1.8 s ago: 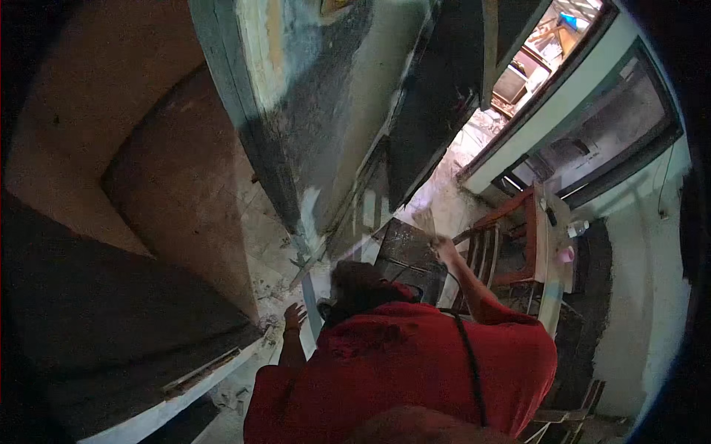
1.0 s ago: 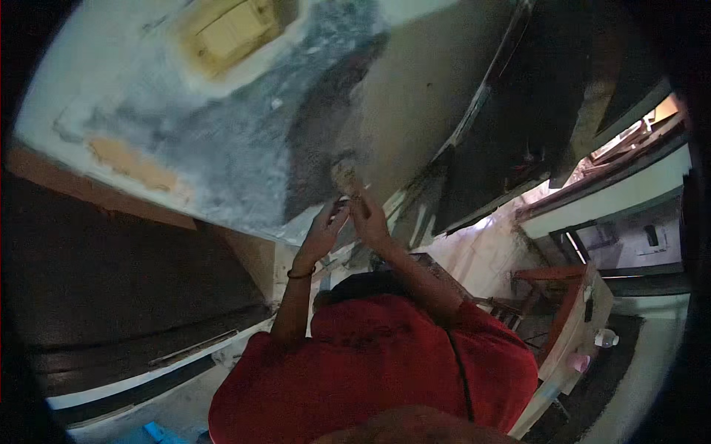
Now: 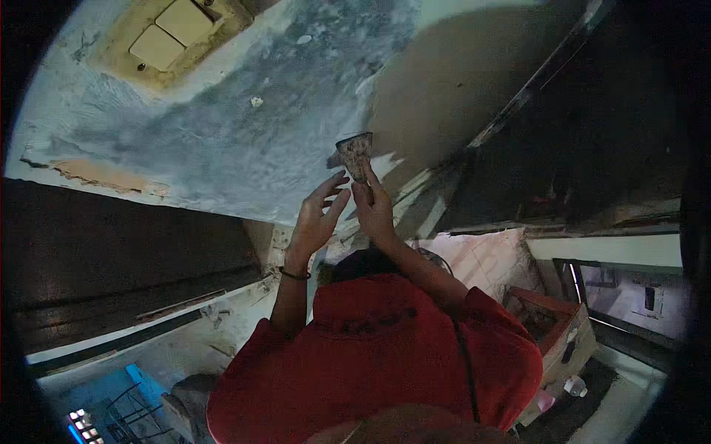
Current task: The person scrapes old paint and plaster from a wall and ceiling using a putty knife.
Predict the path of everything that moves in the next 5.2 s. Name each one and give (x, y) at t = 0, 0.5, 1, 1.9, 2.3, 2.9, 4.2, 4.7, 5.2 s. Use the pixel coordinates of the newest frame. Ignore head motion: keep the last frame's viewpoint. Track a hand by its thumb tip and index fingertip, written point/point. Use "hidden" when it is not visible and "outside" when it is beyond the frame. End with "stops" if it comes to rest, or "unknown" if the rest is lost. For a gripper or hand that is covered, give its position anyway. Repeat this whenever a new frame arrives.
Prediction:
metal putty knife with yellow handle: (357, 160) (353, 165) (344, 176) (352, 184) (348, 181) (350, 174) (353, 165) (357, 161) (353, 169)
left hand: (348, 190)/(342, 172) (331, 203)/(327, 185) (336, 254)/(331, 237) (355, 197)/(355, 189) (350, 191)/(350, 190) (350, 187)/(349, 183) (355, 178)/(352, 179) (359, 172)/(356, 176) (358, 181)/(357, 185)
right hand: (355, 185)/(363, 160) (353, 186)/(362, 161) (353, 197)/(354, 172) (360, 200)/(359, 183) (357, 197)/(356, 178) (357, 192)/(360, 175) (360, 181)/(362, 162) (367, 179)/(369, 159) (364, 187)/(361, 166)

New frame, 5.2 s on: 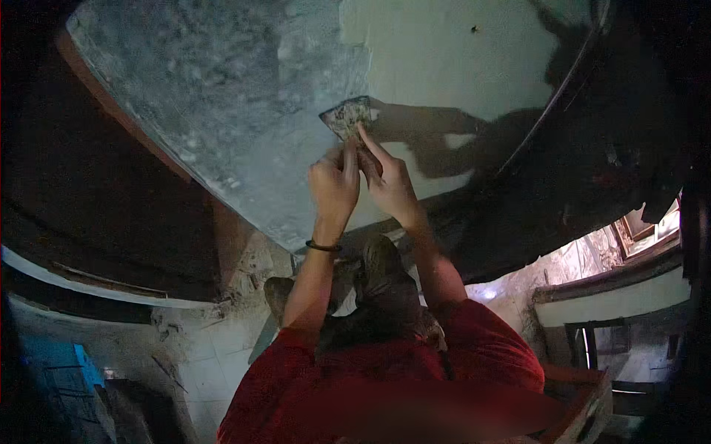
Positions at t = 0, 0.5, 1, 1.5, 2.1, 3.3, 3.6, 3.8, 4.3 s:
metal putty knife with yellow handle: (349, 125) (347, 110) (352, 106) (351, 110) (349, 105) (320, 183) (320, 182) (314, 177) (326, 172)
left hand: (352, 141)/(351, 155) (349, 129)/(347, 138) (356, 122)/(354, 135) (349, 127)/(348, 138) (350, 123)/(346, 137) (313, 190)/(320, 192) (308, 197)/(315, 195) (298, 231)/(305, 224) (312, 265)/(315, 258)
right hand: (360, 159)/(361, 122) (359, 144)/(360, 108) (363, 141)/(368, 101) (362, 145)/(360, 109) (362, 143)/(362, 108) (334, 210)/(349, 180) (328, 207)/(322, 209) (320, 201)/(315, 202) (332, 195)/(325, 201)

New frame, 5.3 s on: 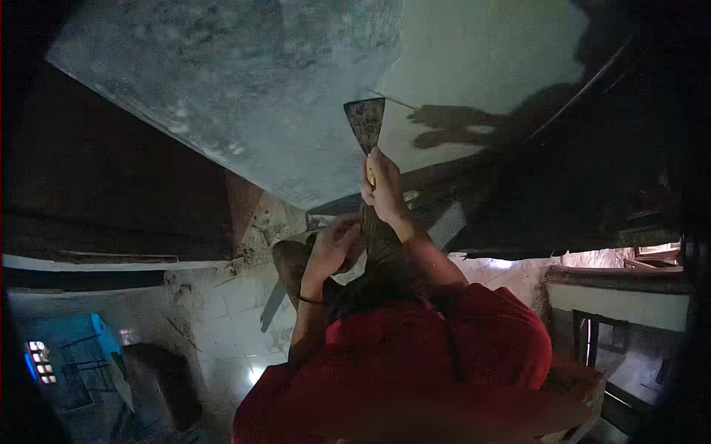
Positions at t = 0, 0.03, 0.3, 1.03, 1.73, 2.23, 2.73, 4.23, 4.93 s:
metal putty knife with yellow handle: (366, 129) (365, 130) (360, 132) (375, 114) (369, 102) (362, 100) (352, 93) (350, 72) (354, 87)
left hand: (357, 227)/(359, 218) (357, 226)/(358, 217) (349, 214)/(349, 206) (349, 197)/(350, 186) (317, 229)/(320, 219) (330, 231)/(332, 220) (324, 238)/(326, 227) stops
right hand: (367, 162)/(358, 186) (370, 160)/(360, 184) (368, 154)/(362, 178) (382, 137)/(375, 154) (376, 124)/(370, 145) (375, 124)/(369, 143) (370, 115)/(363, 135) (360, 95)/(351, 119) (362, 107)/(354, 129)

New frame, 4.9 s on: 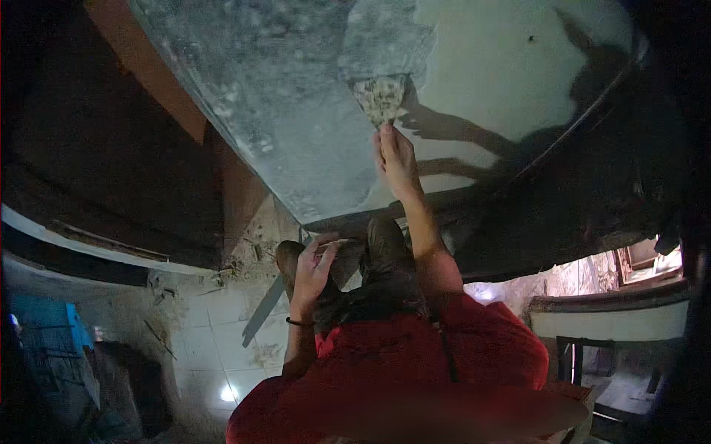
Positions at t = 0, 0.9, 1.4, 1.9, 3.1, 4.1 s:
metal putty knife with yellow handle: (381, 107) (377, 97) (378, 94) (379, 93) (362, 131) (362, 144)
right hand: (386, 124)/(375, 144) (378, 121)/(370, 141) (381, 118)/(372, 134) (380, 119)/(369, 134) (368, 145)/(355, 160) (368, 162)/(363, 181)

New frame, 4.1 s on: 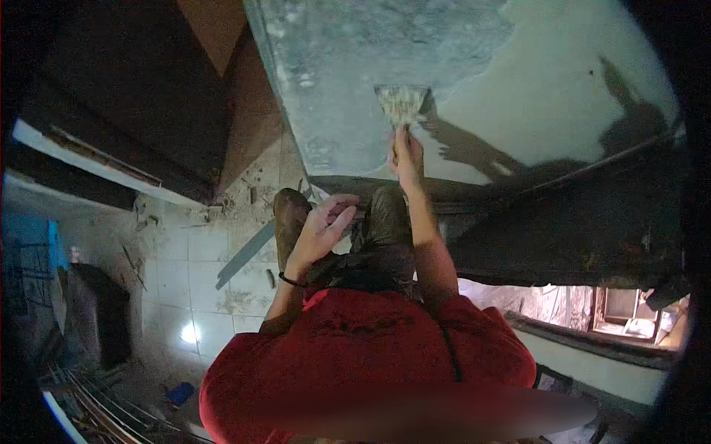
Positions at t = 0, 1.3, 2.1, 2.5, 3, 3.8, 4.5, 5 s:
metal putty knife with yellow handle: (401, 111) (390, 143) (378, 120) (385, 120) (395, 88) (382, 121) (458, 37) (441, 41)
left hand: (352, 209)/(355, 200) (336, 214)/(338, 204) (325, 221)/(329, 214) (324, 216)/(328, 208) (325, 205)/(329, 199) (324, 208)/(327, 201) (318, 196)/(322, 190) (335, 195)/(338, 189)
right hand: (403, 129)/(390, 147) (393, 151)/(387, 167) (381, 130)/(374, 148) (385, 132)/(376, 149) (395, 106)/(382, 124) (387, 130)/(377, 145) (459, 61)/(430, 77) (456, 62)/(428, 77)

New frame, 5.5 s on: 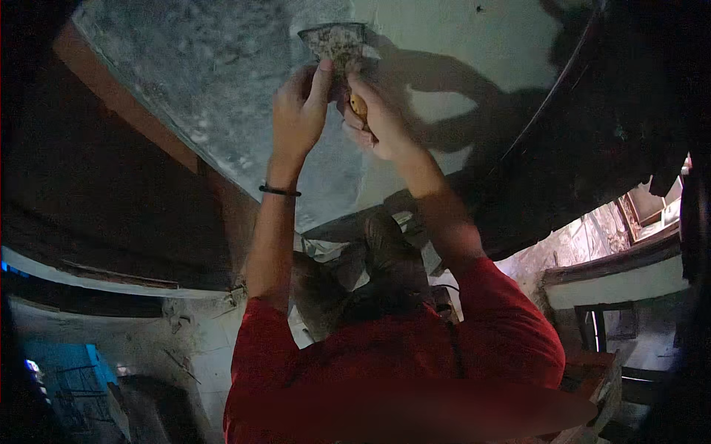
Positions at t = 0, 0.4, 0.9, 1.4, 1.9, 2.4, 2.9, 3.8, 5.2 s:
metal putty knife with yellow handle: (339, 55) (328, 52) (327, 58) (346, 24) (332, 29) (337, 72) (341, 71) (334, 45) (333, 56)
left hand: (326, 68)/(327, 84) (345, 57)/(339, 84) (342, 52)/(337, 74) (357, 30)/(352, 60) (346, 30)/(347, 65) (349, 73)/(340, 102) (332, 134)/(334, 142) (331, 65)/(334, 84) (345, 42)/(351, 59)
right hand: (355, 73)/(347, 104) (350, 75)/(350, 108) (353, 72)/(352, 101) (367, 51)/(356, 74) (363, 53)/(353, 78) (360, 112)/(367, 60) (358, 103)/(356, 61) (349, 91)/(351, 53) (361, 108)/(359, 81)

